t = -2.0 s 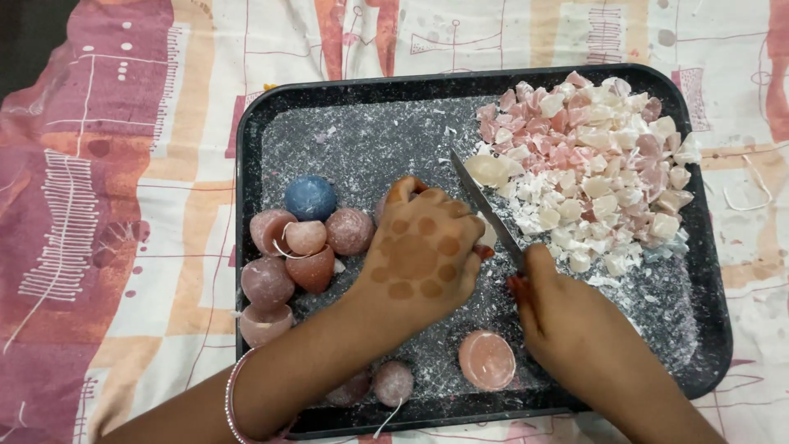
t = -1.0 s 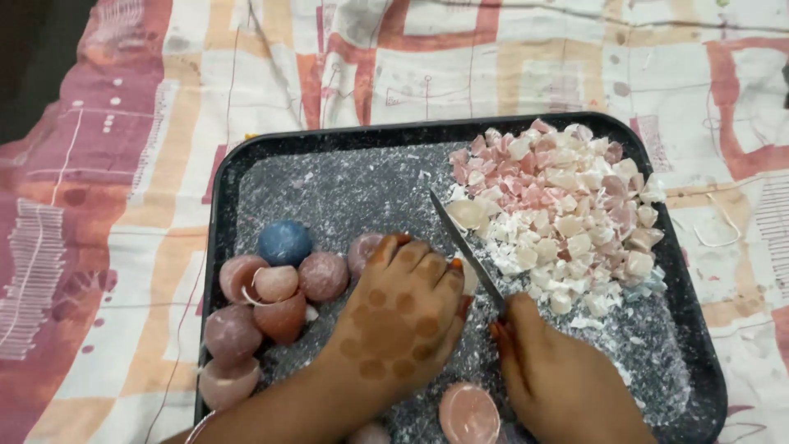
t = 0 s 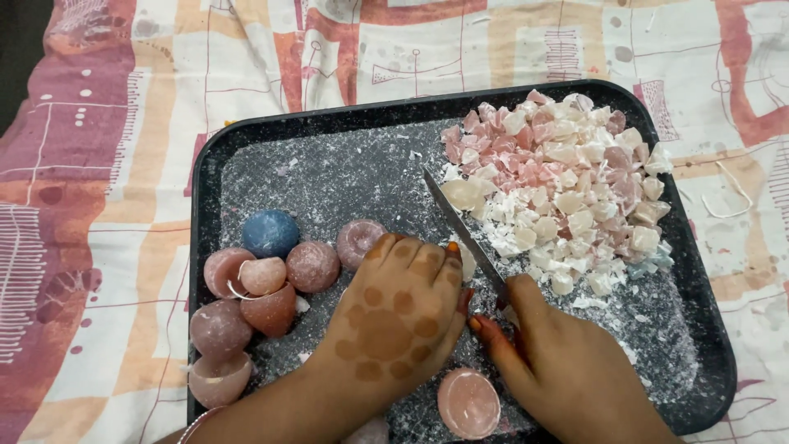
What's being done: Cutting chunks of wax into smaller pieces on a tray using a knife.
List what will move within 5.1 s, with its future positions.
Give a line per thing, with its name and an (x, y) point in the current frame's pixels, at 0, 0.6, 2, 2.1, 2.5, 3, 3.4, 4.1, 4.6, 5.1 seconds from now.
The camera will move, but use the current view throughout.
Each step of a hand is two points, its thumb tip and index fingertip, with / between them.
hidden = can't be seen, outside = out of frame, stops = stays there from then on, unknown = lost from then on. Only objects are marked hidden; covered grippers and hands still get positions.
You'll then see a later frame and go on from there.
steel kitchen knife: (476, 249) (477, 265) (484, 242) (500, 228) (481, 253) (478, 257) (472, 256) (469, 262) (463, 262) (462, 251)
left hand: (459, 308)/(454, 266) (474, 259)/(444, 222) (451, 281)/(445, 252) (448, 277)/(443, 251) (463, 281)/(449, 245) (462, 275)/(441, 238) (525, 121)/(443, 70) (531, 133)/(444, 82) (533, 123)/(448, 99) (529, 109)/(454, 94)
right hand: (488, 330)/(515, 308) (479, 331)/(510, 304) (490, 301)/(504, 296) (508, 279)/(502, 294) (501, 314)/(517, 309) (494, 320)/(517, 312) (495, 319)/(515, 309) (489, 319)/(503, 306) (486, 320)/(498, 306) (478, 307)/(497, 300)

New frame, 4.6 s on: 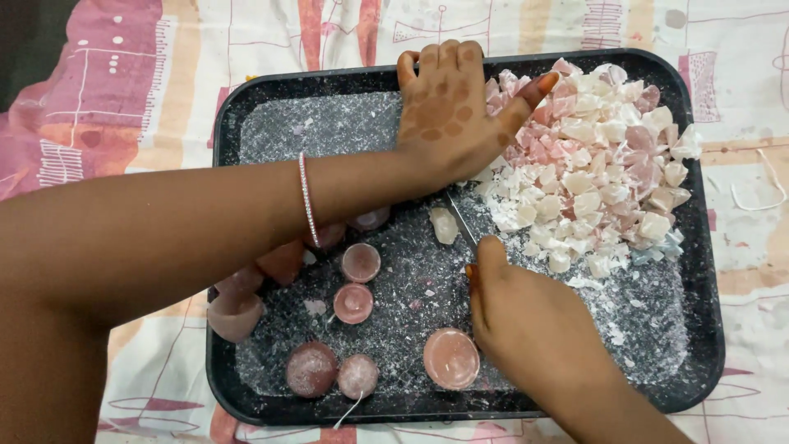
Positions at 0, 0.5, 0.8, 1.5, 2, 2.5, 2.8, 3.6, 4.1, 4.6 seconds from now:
steel kitchen knife: (464, 223) (464, 213) (485, 224) (463, 209) (460, 213) (459, 211) (460, 205) (463, 215) stops
small off-white wax chunk: (444, 224) (444, 224) (444, 219) (444, 209) stops
left hand: (549, 90)/(471, 59) (548, 75)/(478, 54) (509, 139)/(486, 80) (440, 224)/(423, 223) (435, 223)/(424, 223) (429, 224)/(425, 228) (449, 203)/(420, 175) (536, 105)/(457, 76) (528, 99)/(452, 54) (529, 99)/(450, 62)
right hand: (477, 278)/(491, 268) (471, 266)/(491, 262) (480, 259)/(501, 252) (479, 265)/(498, 259) (475, 267)/(495, 265) (473, 266)/(494, 265) (472, 263)/(493, 262) (470, 264)/(498, 266) (468, 265)/(500, 274) (466, 264)/(495, 269)

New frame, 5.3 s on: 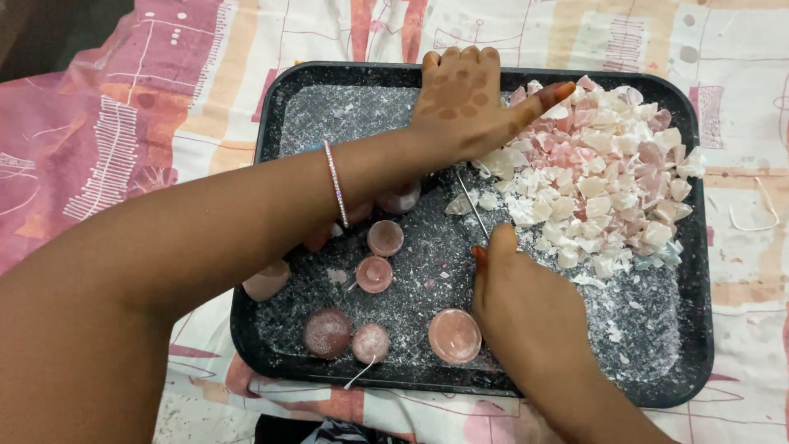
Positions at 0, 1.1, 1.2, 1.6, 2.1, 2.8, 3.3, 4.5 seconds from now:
steel kitchen knife: (473, 206) (479, 190) (467, 198) (472, 200) (471, 198) (469, 198) (455, 216) (543, 182)
cream wax chunk with wick: (496, 163) (496, 163) (496, 163) (496, 163) (496, 163) (496, 163) (496, 163) (465, 200)
left hand: (567, 102)/(488, 69) (561, 91)/(536, 86) (567, 91)/(544, 84) (547, 104)/(494, 71) (559, 115)/(492, 79) (556, 114)/(497, 75) (542, 93)/(510, 40) (466, 227)/(447, 209)
right hand: (479, 256)/(503, 261) (490, 248)/(514, 248) (486, 249)/(511, 249) (487, 249)/(513, 249) (480, 244)/(505, 247) (481, 245)/(501, 244) (478, 257)/(498, 251) (546, 227)/(568, 242)

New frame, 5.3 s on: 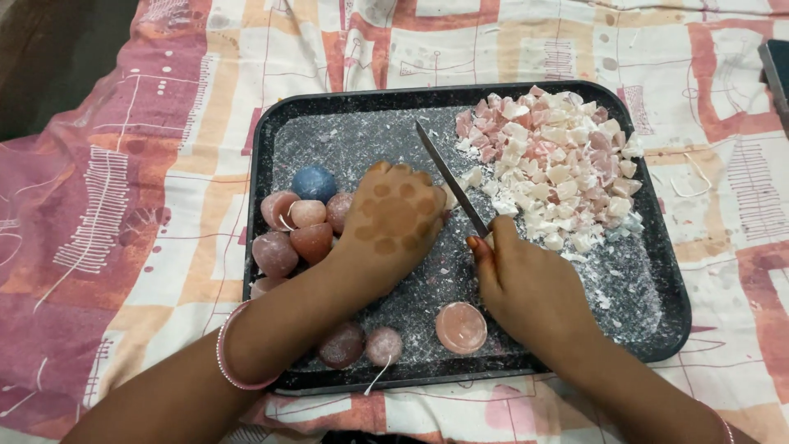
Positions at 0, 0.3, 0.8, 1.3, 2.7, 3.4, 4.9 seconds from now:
left hand: (441, 213)/(434, 216) (446, 219)/(429, 213) (442, 210)/(439, 186) (439, 211)/(442, 188) (440, 212)/(427, 208) (438, 216)/(428, 211) unknown

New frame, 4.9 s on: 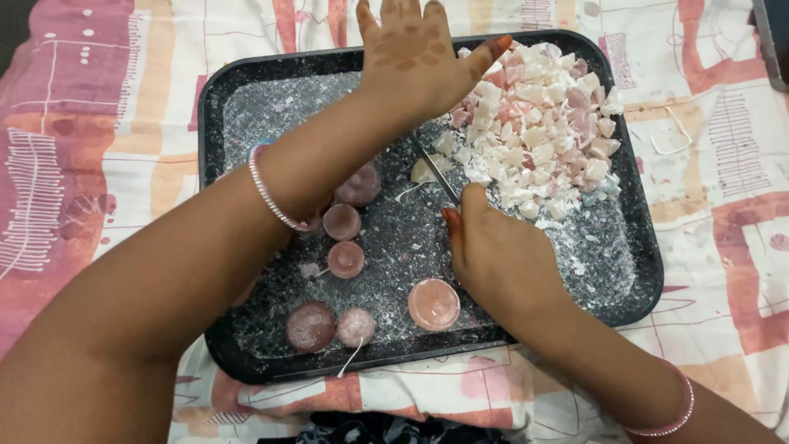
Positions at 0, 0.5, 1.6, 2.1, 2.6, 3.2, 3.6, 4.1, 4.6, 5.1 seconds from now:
steel kitchen knife: (436, 173) (431, 168) (431, 165) (426, 164) (424, 170) (421, 170) (419, 169) (418, 161) (444, 144) (447, 145)
right hand: (448, 214)/(474, 215) (446, 211)/(472, 217) (444, 207)/(468, 212) (440, 205)/(462, 209) (441, 210)/(462, 208) (439, 213)/(462, 216) (432, 210)/(456, 216) (435, 198)/(455, 198) (454, 189)/(471, 194) (457, 191)/(471, 201)

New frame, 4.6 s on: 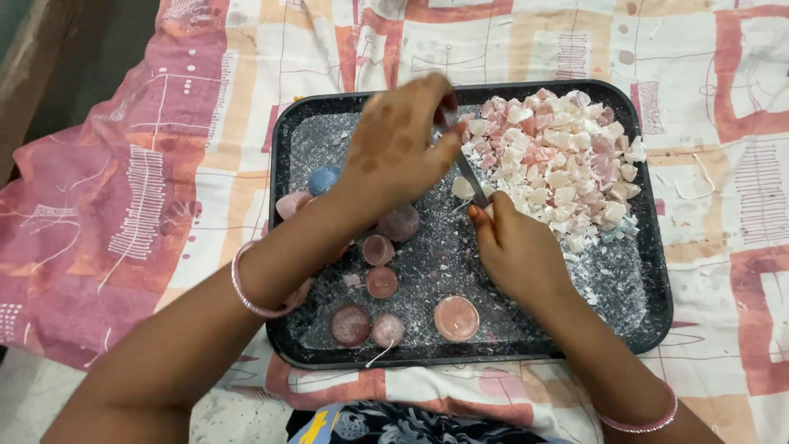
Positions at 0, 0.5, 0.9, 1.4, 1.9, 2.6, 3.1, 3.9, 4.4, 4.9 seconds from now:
steel kitchen knife: (469, 174) (472, 174) (473, 176) (472, 173) (470, 174) (455, 190) (461, 184) (469, 174) (452, 184) (449, 187)
cream wax chunk with wick: (462, 187) (458, 193) (452, 198) (444, 201) (446, 183) (444, 191) (451, 194) (451, 194) (437, 189) (433, 187)
left hand: (462, 130)/(446, 112) (451, 215)/(450, 178) (452, 215)/(451, 191) (447, 215)/(449, 187) (439, 199)/(430, 187) (446, 200)/(435, 181) (447, 208)/(434, 179) (451, 202)/(450, 180) (436, 196)/(427, 183) (431, 198)/(422, 183)
right hand: (475, 212)/(491, 217) (478, 215)/(491, 223) (477, 214)/(490, 223) (477, 213)/(490, 223) (474, 212)/(489, 218) (462, 232)/(484, 240) (469, 225)/(488, 235) (474, 212)/(489, 222) (463, 221)/(477, 223) (461, 223)/(477, 225)

